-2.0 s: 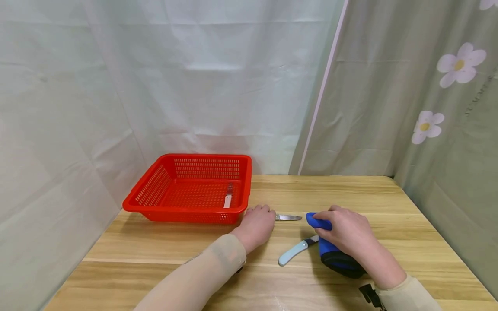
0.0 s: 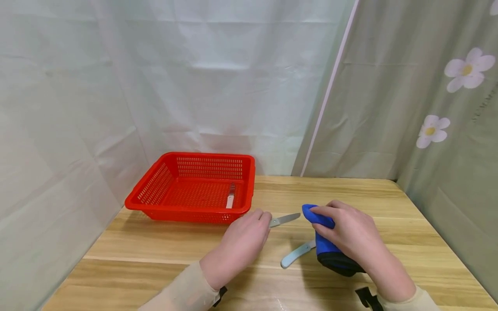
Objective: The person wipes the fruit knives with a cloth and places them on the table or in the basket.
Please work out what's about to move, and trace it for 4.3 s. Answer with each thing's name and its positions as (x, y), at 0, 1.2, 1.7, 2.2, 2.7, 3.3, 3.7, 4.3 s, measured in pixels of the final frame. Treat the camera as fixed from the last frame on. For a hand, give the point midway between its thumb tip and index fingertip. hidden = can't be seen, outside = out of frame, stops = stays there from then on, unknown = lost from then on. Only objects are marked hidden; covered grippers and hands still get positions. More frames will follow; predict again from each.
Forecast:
blue and black cloth: (325, 244) (294, 243) (290, 249) (295, 246) (304, 242) (312, 239) (304, 239) (290, 250)
pale green fruit knife: (275, 223) (260, 220) stops
left hand: (259, 229) (247, 225) stops
right hand: (304, 220) (273, 220) (267, 226) (273, 224) (283, 219) (291, 215) (283, 213) (267, 227)

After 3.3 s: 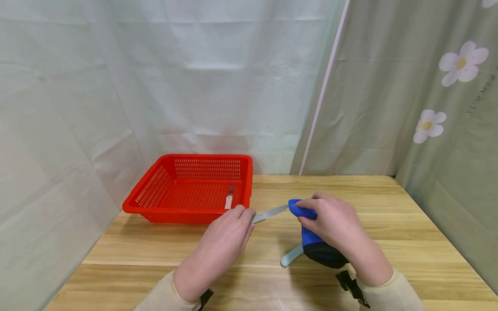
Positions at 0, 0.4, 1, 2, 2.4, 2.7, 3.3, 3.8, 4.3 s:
blue and black cloth: (310, 238) (302, 237) (289, 249) (299, 241) (304, 240) (307, 237) (310, 237) (307, 237) (304, 238)
right hand: (289, 214) (281, 211) (266, 226) (278, 219) (283, 216) (286, 215) (290, 212) (287, 212) (284, 215)

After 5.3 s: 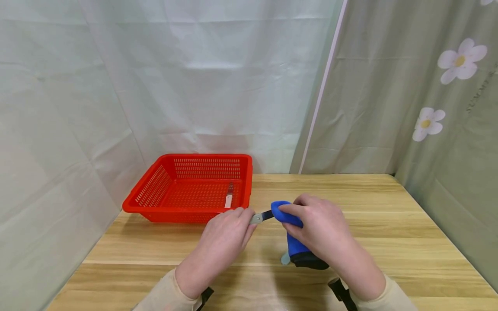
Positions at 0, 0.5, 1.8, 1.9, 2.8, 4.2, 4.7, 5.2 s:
blue and black cloth: (296, 243) (289, 248) (298, 241) (301, 241) (297, 240) (298, 241) (305, 237) (308, 235)
right hand: (273, 220) (266, 226) (277, 219) (279, 218) (276, 216) (276, 219) (284, 214) (288, 211)

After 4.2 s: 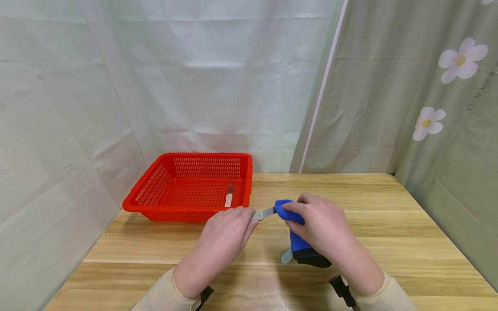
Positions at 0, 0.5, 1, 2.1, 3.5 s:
blue and black cloth: (298, 240) (305, 237) (308, 234) (300, 230) (290, 222)
pale green fruit knife: (258, 216) (258, 215) (257, 213) (240, 196) (215, 178)
left hand: (246, 224) (245, 224) (245, 220) (224, 206) (202, 191)
right hand: (276, 218) (284, 213) (288, 211) (279, 208) (270, 201)

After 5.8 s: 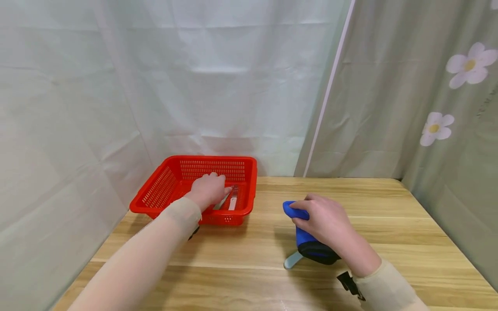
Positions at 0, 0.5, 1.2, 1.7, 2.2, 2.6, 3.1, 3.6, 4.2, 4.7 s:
blue and black cloth: (305, 236) (314, 241) (327, 247) (336, 251) (341, 254) (345, 257) (348, 258) stops
light blue fruit knife: (296, 257) (296, 257) (296, 257) (296, 257) (296, 257) (296, 257) (305, 249) (308, 249) (309, 249) (303, 238)
left hand: (218, 192) (235, 186) (256, 200) (277, 218) (291, 236) (294, 247) (297, 252) (298, 256) (294, 251) (288, 244)
right hand: (285, 216) (292, 220) (305, 225) (313, 229) (319, 233) (322, 235) (325, 236) stops

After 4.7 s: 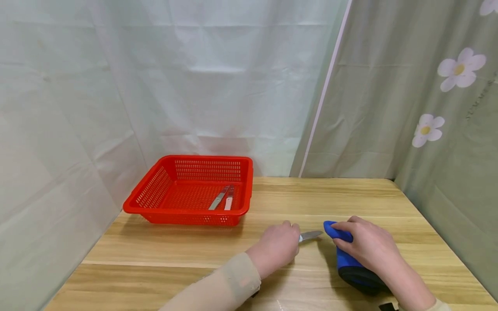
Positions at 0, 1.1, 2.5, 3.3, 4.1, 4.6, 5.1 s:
blue and black cloth: (346, 257) (318, 240) (286, 242) (293, 237) (302, 233) (298, 233) (285, 243)
light blue fruit knife: (302, 238) (266, 215) (259, 215) (258, 212) (254, 209) (254, 209) (257, 214)
left hand: (285, 244) (251, 221) (248, 220) (247, 219) (243, 216) (243, 216) (246, 219)
right hand: (325, 236) (297, 217) (264, 219) (272, 214) (282, 212) (278, 210) (263, 221)

